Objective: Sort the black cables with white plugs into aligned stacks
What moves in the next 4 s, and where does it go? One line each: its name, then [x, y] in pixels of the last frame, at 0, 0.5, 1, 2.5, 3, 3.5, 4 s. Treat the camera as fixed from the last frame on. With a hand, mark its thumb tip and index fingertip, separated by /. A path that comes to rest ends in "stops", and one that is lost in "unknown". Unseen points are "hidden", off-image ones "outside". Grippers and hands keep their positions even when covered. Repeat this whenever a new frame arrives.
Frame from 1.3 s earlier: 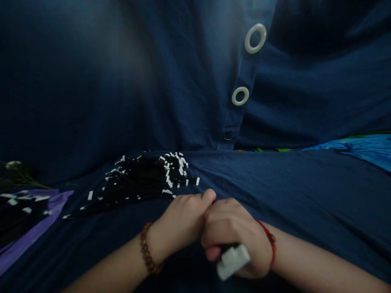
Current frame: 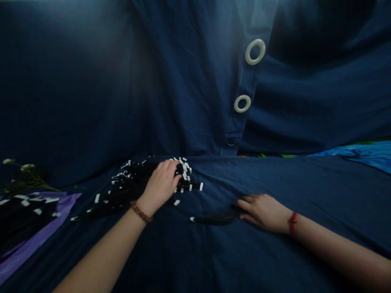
black cable with white plugs: [226, 217] [216, 211] stops
black cable with white plugs: [156, 177] [164, 197] [220, 220] [210, 220] [210, 220] hidden hidden
small bunch of black cables with white plugs: hidden hidden hidden [135, 190] [126, 188] [188, 247] [205, 234]
left hand: [183, 179]/[181, 168] [194, 178]/[196, 173] [224, 221]/[237, 191] [146, 177]/[154, 170] [141, 174]/[143, 173] [200, 241]/[207, 227] [189, 231]/[205, 218]
right hand: [238, 217]/[237, 212] [230, 231]/[224, 205] [243, 213]/[238, 205] [252, 221]/[239, 212] [252, 221]/[239, 214] [230, 264]/[214, 233] [245, 223]/[248, 240]

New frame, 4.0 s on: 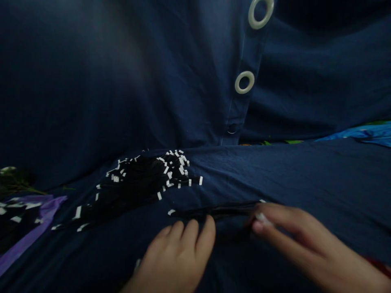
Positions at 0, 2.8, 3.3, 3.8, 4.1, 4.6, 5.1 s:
black cable with white plugs: [217, 211] [217, 211] [217, 211] [217, 211] [217, 208] [226, 208] [230, 211]
small bunch of black cables with white plugs: [205, 240] hidden hidden [231, 252] [215, 216] [222, 215] [227, 217]

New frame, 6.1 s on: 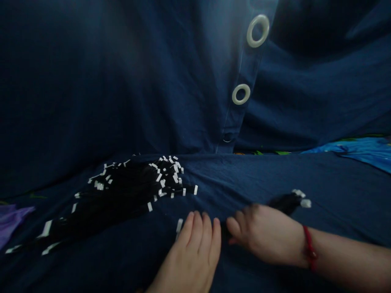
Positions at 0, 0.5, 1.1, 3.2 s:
black cable with white plugs: [235, 226] [235, 165] [238, 170] [251, 176]
small bunch of black cables with white plugs: [235, 230] [234, 166] [238, 171] [253, 178]
bunch of black cables with white plugs: hidden hidden [124, 196] outside
left hand: [215, 254]/[216, 236] [231, 280]/[229, 252] [150, 192]/[149, 190] [172, 275]/[168, 264]
right hand: [228, 235]/[235, 228] [228, 171]/[231, 168] [232, 174]/[233, 168] [227, 265]/[224, 257]

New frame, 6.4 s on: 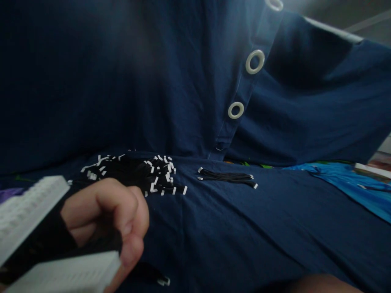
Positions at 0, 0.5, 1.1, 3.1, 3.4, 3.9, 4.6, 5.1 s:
bunch of black cables with white plugs: [92, 248] [148, 252] [177, 219] [220, 192] [208, 209] [232, 228] [242, 211] [221, 210]
black cable with white plugs: hidden hidden hidden hidden hidden hidden [122, 214] [197, 233]
left hand: [146, 238]/[115, 238] [197, 165]/[181, 191] [226, 153]/[208, 174] [179, 148]/[187, 124] [213, 173]/[223, 131] [222, 187]/[240, 153] [171, 213]/[175, 192] [198, 165]/[196, 170]

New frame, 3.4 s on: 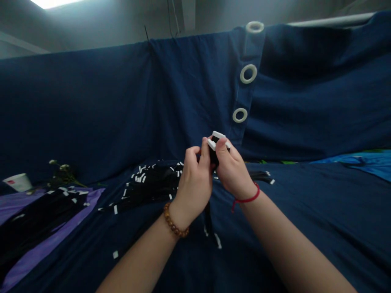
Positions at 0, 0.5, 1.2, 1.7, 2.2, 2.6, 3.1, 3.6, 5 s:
bunch of black cables with white plugs: [211, 187] [221, 192] [236, 190] [221, 188] [213, 207] [222, 210] [221, 183] [237, 172] [229, 174]
black cable with white plugs: hidden hidden [162, 200] [200, 192] [211, 208] [220, 209] [223, 185] [237, 173] hidden
left hand: [211, 165]/[212, 140] [213, 171]/[219, 151] [193, 200]/[195, 186] [197, 159]/[198, 162] [210, 166]/[213, 154] [211, 177]/[218, 157] [197, 147]/[196, 138] [219, 167]/[217, 166] [177, 200]/[180, 196]
right hand: [217, 139]/[207, 141] [198, 178]/[195, 152] [209, 153]/[210, 149] [206, 148]/[203, 157] [202, 188]/[205, 180] [211, 191]/[211, 185] [233, 209]/[231, 210] [249, 174]/[250, 172] [204, 219]/[203, 225]

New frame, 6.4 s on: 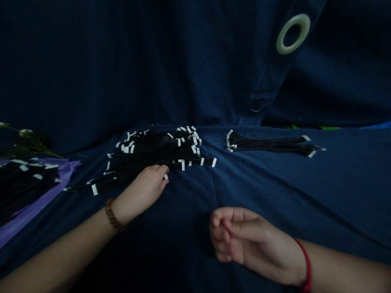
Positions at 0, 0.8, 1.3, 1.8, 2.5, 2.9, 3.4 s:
bunch of black cables with white plugs: [131, 179] [141, 180] [173, 200] [181, 198] [176, 197] [181, 198] [175, 205]
black cable with white plugs: hidden hidden [132, 170] [130, 172] [176, 194] [181, 196] [176, 202]
left hand: [166, 180]/[169, 175] [173, 173]/[171, 166] [200, 204]/[201, 198] [165, 169]/[163, 165] [206, 199]/[205, 201] [200, 205]/[203, 187] [163, 165]/[160, 151]
right hand: [224, 222]/[216, 226] [222, 229]/[209, 229] [211, 214]/[213, 219] [215, 203]/[214, 200] [212, 211]/[210, 203] [219, 201]/[214, 200] [220, 201]/[216, 201]

